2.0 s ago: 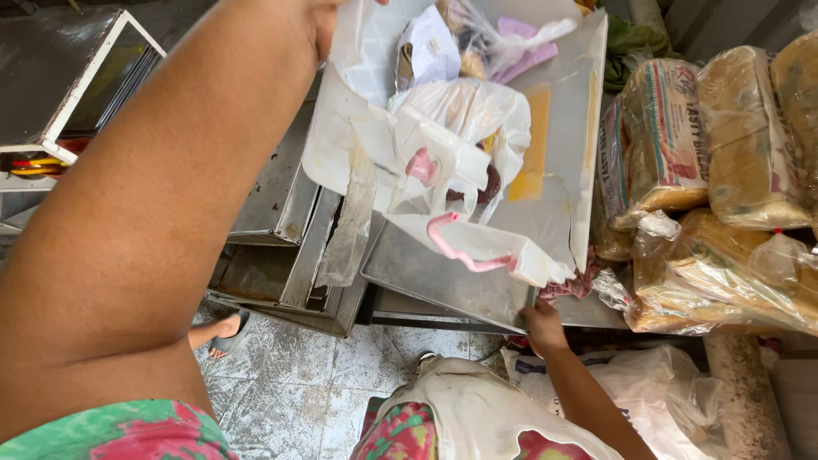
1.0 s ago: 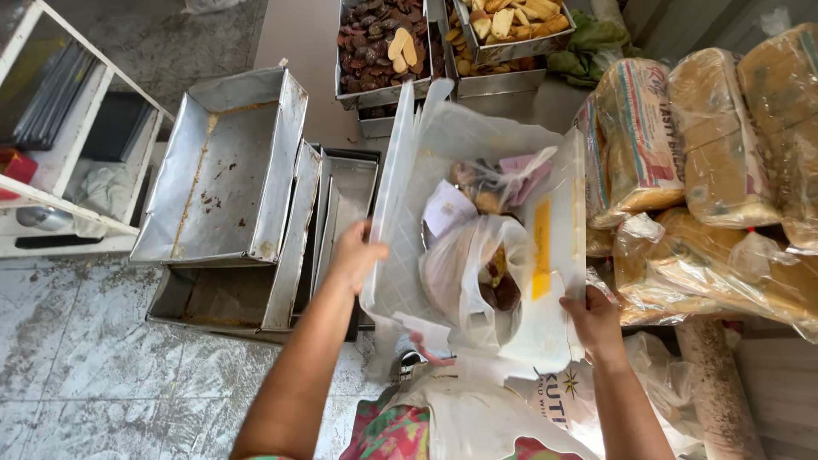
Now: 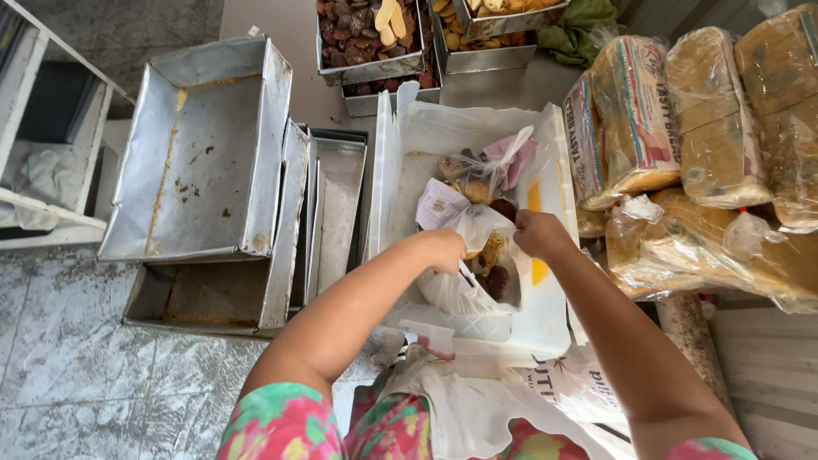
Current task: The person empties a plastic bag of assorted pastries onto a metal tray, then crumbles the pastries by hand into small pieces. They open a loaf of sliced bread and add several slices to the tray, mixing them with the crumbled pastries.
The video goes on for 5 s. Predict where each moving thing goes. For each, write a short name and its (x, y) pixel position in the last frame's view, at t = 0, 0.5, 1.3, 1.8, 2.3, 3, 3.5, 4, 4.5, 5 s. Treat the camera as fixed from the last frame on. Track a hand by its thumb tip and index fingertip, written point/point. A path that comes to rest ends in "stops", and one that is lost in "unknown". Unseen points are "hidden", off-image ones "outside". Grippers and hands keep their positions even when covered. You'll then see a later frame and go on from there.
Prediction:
translucent plastic bin: (470, 224) (470, 224) (470, 223) (472, 235) (471, 227) (456, 306) (473, 359) (485, 422) outside (473, 432)
white plastic bag: (470, 266) (459, 258) (441, 254) (451, 273) (448, 274) (438, 373) (463, 450) outside outside outside
small clear plastic bag: (479, 172) (479, 172) (479, 172) (476, 182) (472, 168) (420, 240) (426, 307) (437, 373) (412, 436) (440, 387)
purple paper wrapper: (511, 157) (511, 157) (511, 157) (505, 167) (510, 153) (459, 214) (460, 266) (454, 320) (424, 380) (461, 329)
printed paper receipt: (441, 204) (441, 204) (441, 204) (438, 210) (435, 197) (395, 282) (408, 356) (434, 425) outside (426, 423)
yellow cake piece: hidden (499, 232) (499, 232) (498, 240) (501, 238) (468, 303) (488, 363) (513, 410) outside (505, 423)
chocolate muffin: (504, 210) (504, 210) (504, 210) (496, 219) (498, 211) (459, 277) (473, 332) (488, 379) (463, 433) (486, 390)
round golden pastry: hidden (441, 243) (431, 246) (439, 257) (444, 259) hidden hidden hidden hidden hidden
round pastry with sprinkles: (451, 167) (451, 167) (451, 167) (448, 178) (445, 162) (390, 231) (393, 295) (401, 368) (375, 436) (404, 366)
small tan bun: (477, 192) (477, 192) (477, 192) (473, 202) (475, 189) (431, 258) (440, 315) (450, 374) (426, 434) (449, 378)
dark purple cake pieces: hidden hidden hidden hidden hidden (411, 228) (418, 297) (429, 367) (394, 414) (430, 365)
left hand: (446, 268)/(448, 266) (419, 251)/(416, 242) (401, 249)/(396, 243) (397, 258)/(370, 219) (382, 254)/(377, 233) (377, 425)/(369, 381) outside outside outside outside
right hand: (522, 236)/(523, 231) (527, 240)/(525, 227) (484, 281)/(485, 251) (545, 253)/(552, 244) (563, 246)/(559, 237) (554, 307)/(543, 292) (576, 352)/(564, 334) (587, 391)/(566, 363) (562, 458)/(535, 429) (572, 413)/(555, 392)

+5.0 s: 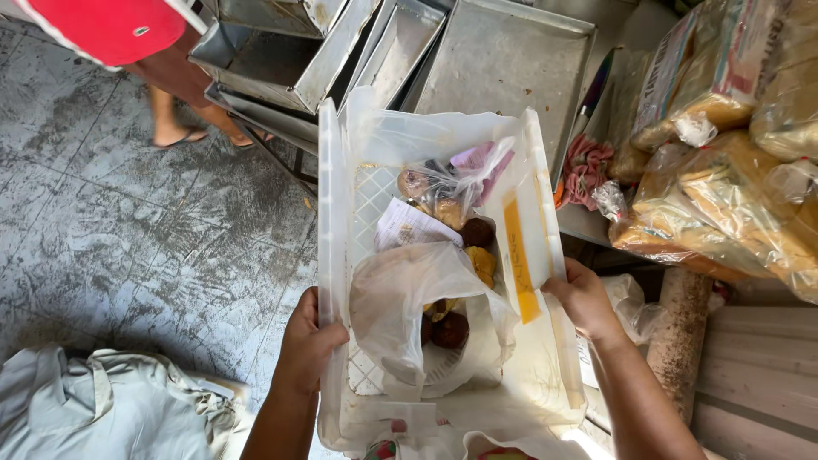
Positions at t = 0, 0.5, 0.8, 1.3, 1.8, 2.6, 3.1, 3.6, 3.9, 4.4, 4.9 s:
translucent plastic bin: (445, 281) (453, 256) (444, 254) (435, 255) (430, 254) (433, 252) (437, 249) (428, 249) (427, 247) (425, 242) (423, 240)
white plastic bag: (428, 317) (437, 309) (442, 312) (432, 316) (426, 317) (424, 314) (427, 298) (522, 72) (503, 91) (513, 80) (513, 80)
small clear plastic bag: (441, 192) (437, 172) (434, 185) (470, 118) (491, 115) (473, 74) stops
purple paper wrapper: (481, 167) (475, 150) (462, 167) (518, 118) (542, 120) (496, 251) (464, 264) (590, 17) (517, 125) (478, 265) (530, 122)
printed paper receipt: (413, 226) (410, 208) (403, 207) (387, 209) (383, 207) (386, 200) (383, 195) (386, 224) (382, 222) (383, 218) (377, 218)
foil plate with paper liner: (447, 358) (446, 332) (445, 323) (425, 239) (420, 236) (421, 232) (417, 198) (421, 257) (416, 255) (419, 252) (416, 248)
yellow wrapper scrap: hidden hidden hidden (451, 165) (448, 166) (451, 162) (450, 164) (442, 168) (438, 168) (439, 163) (433, 163)
yellow cake piece: (481, 263) (481, 251) (482, 252) (469, 255) (466, 257) (468, 258) (466, 259) (464, 260) (463, 262) (462, 262) (532, 88)
chocolate muffin: (477, 233) (474, 214) (468, 213) (453, 213) (448, 213) (446, 209) (445, 211) (444, 214) (439, 212) (453, 217) hidden
round pastry with sprinkles: (414, 183) (410, 165) (402, 165) (450, 126) hidden hidden hidden hidden hidden hidden hidden
small tan bun: (449, 212) (446, 196) (440, 196) (492, 143) hidden hidden hidden hidden hidden hidden hidden
dark purple cake pieces: (441, 172) (437, 158) (430, 158) hidden hidden hidden hidden hidden hidden hidden hidden
left hand: (340, 330)/(344, 291) (348, 300)/(350, 265) (349, 304)/(348, 273) (330, 310)/(332, 278) (324, 308)/(325, 277) (324, 300)/(324, 270) stops
right hand: (545, 284)/(538, 266) (534, 221)/(549, 188) (456, 184)/(460, 162) (500, 90)/(500, 84) (526, 95)/(549, 65) (470, 247)/(481, 245) (439, 226)/(420, 232) outside (510, 93)/(515, 78) (464, 273)/(440, 233) (495, 118)/(513, 49)

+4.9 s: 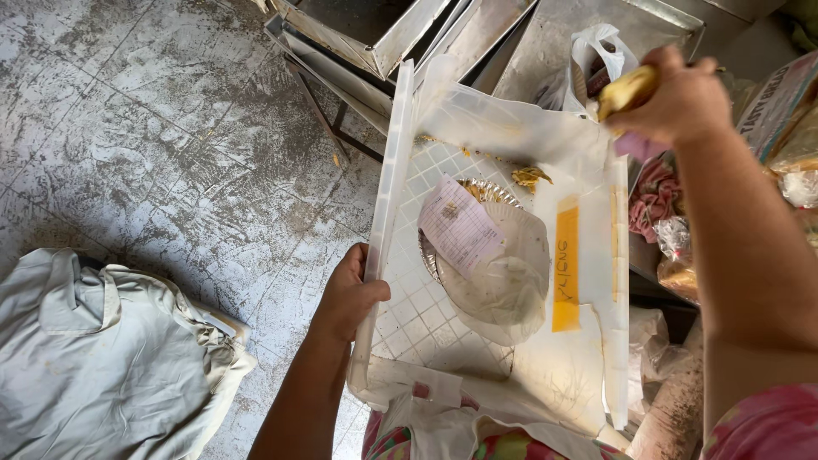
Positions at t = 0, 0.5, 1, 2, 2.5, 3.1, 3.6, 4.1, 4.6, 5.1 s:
translucent plastic bin: (498, 256) (477, 252) (471, 253) (491, 257) (502, 260) (522, 274) (528, 280) (485, 269) (474, 287) (363, 311)
purple paper wrapper: (636, 146) (514, 181) (492, 192) (491, 272) (593, 237) outside hidden hidden hidden hidden
printed paper receipt: (460, 226) (445, 217) (440, 224) (439, 264) (528, 204) outside (717, 406) (647, 383) (670, 383) (647, 386)
foil plate with paper liner: (488, 262) (477, 252) (472, 258) (445, 303) (489, 257) (771, 375) (693, 402) (638, 396) (653, 399) (631, 398)
yellow wrapper scrap: (529, 178) (493, 186) (469, 191) (532, 225) (573, 248) outside hidden hidden hidden hidden
yellow cake piece: (626, 92) (604, 103) stops
left hand: (385, 292)/(388, 258) (376, 286)/(377, 251) (379, 286)/(380, 255) (386, 278)/(388, 245) (389, 273)/(393, 241) (407, 283)/(411, 250) (406, 284)/(410, 249) (347, 317)/(350, 276) (335, 331)/(344, 282) (287, 322)/(288, 299)
right hand: (606, 139)/(650, 64) (515, 177)/(505, 167) (465, 181)/(460, 174) (457, 272)/(459, 224) (550, 218)/(550, 206) outside (731, 409)/(763, 423) (666, 396)/(688, 381) (676, 398)/(711, 391) (648, 408)/(691, 407)

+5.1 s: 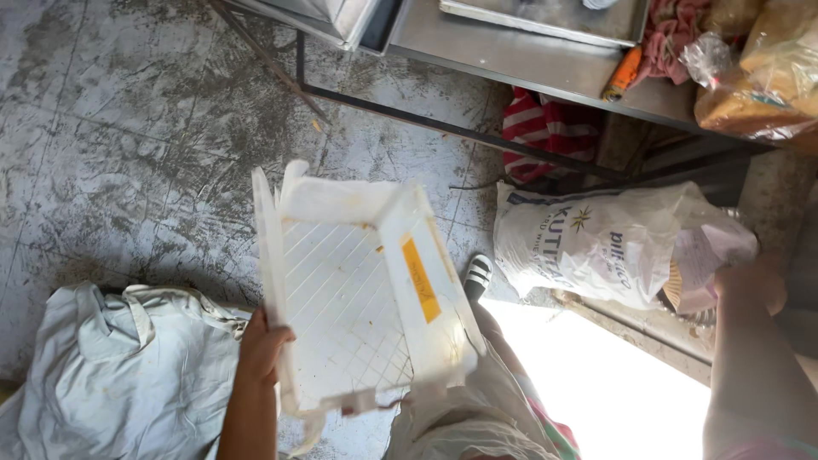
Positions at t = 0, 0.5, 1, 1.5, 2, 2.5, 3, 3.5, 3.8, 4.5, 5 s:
translucent plastic bin: (358, 294) (377, 250) (446, 150) (446, 150) (446, 150) (446, 150) (446, 150) (446, 150) (446, 150) hidden hidden
printed paper receipt: (713, 256) (710, 345) (731, 327) (654, 283) (567, 295) hidden hidden hidden hidden hidden hidden
foil plate with paper liner: (697, 275) (694, 354) (717, 317) (660, 279) (558, 306) hidden hidden hidden hidden hidden hidden
white printed flour sack: (594, 245) (594, 245) (594, 245) (642, 187) (659, 244) (617, 228) (647, 240) (673, 228) (668, 210) (628, 160) (628, 160)
left hand: (290, 332)/(285, 307) (363, 267)/(348, 265) (443, 176)/(430, 175) (636, 269)/(601, 238) (570, 267)/(550, 272) (535, 261)/(514, 281) (545, 263)/(541, 262) (632, 237)/(613, 238) (633, 210)/(614, 211) outside outside
right hand: (721, 280)/(775, 262) (692, 279)/(739, 272) (693, 304)/(737, 309) (678, 306)/(711, 292) (579, 290)/(580, 269) (532, 233)/(538, 227) (589, 259)/(590, 264) (698, 237)/(692, 231) (684, 231)/(682, 229) (601, 84)/(619, 69) outside

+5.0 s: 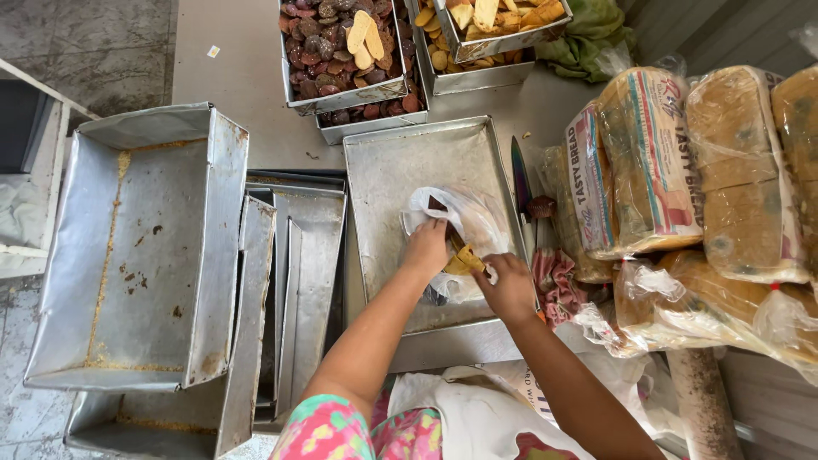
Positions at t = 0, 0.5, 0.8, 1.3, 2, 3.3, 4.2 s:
white plastic bag: (458, 236) (458, 248) (458, 248) (455, 251) (452, 247) (452, 244) (538, 254)
yellow cake piece: (465, 262) (497, 248) (489, 181) (442, 153) stops
chocolate muffin: (450, 235) (434, 242) (383, 245) (401, 242) stops
round golden pastry: hidden hidden hidden hidden hidden (462, 167) (504, 176)
left hand: (447, 241)/(445, 216) (435, 252)/(428, 229) (387, 254)/(371, 235) (412, 248)/(401, 253) (425, 241)/(427, 235) (418, 207)/(405, 167) (543, 245)/(553, 242)
right hand: (471, 271)/(483, 259) (498, 258)/(508, 240) (501, 191)/(504, 187) (486, 225)/(499, 222) (480, 223)/(498, 216) (454, 163)/(483, 153) (544, 255)/(566, 208)

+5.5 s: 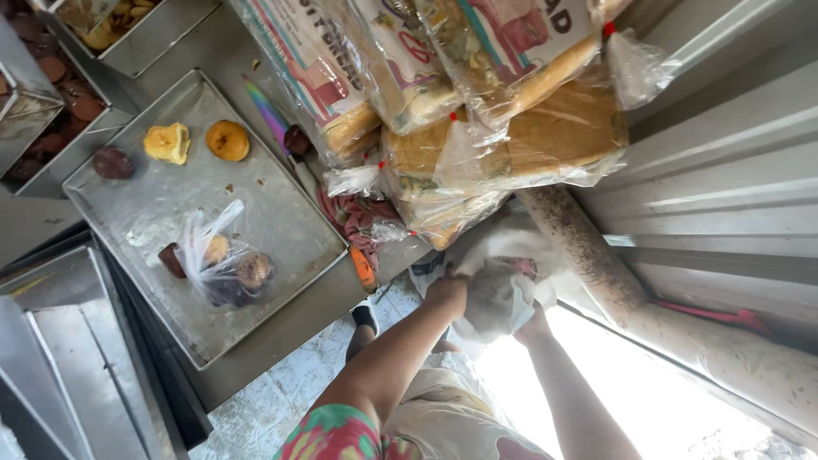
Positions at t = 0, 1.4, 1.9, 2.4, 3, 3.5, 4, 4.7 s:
white plastic bag: (501, 287) hidden (525, 315) hidden hidden hidden hidden hidden
small clear plastic bag: (224, 262) (224, 262) (224, 262) (250, 263) (241, 237) (203, 225) (209, 195) (483, 276)
round pastry with sprinkles: (254, 270) (254, 270) (254, 270) (247, 274) hidden hidden (263, 251) (263, 251)
small tan bun: (215, 248) (215, 248) (215, 248) (208, 266) hidden hidden (137, 167) (137, 167)
dark purple cake pieces: (225, 290) (225, 290) (225, 290) hidden hidden (174, 262) (185, 240) (200, 211)
white printed flour sack: (498, 275) (504, 311) (505, 312) (445, 304) stops
left hand: (457, 297)/(463, 277) (517, 351)/(518, 351) (464, 309)/(469, 299) (283, 288)/(285, 279) (186, 232)/(176, 227) (136, 223)/(135, 223) (196, 216)/(168, 183) (318, 261)/(328, 242)
right hand: (518, 281)/(507, 269) (512, 303)/(523, 285) (517, 299)/(525, 281) (439, 287)/(440, 287) (265, 236)/(281, 218) (203, 199)/(217, 193) (182, 160)/(190, 154) (525, 274)/(504, 268)

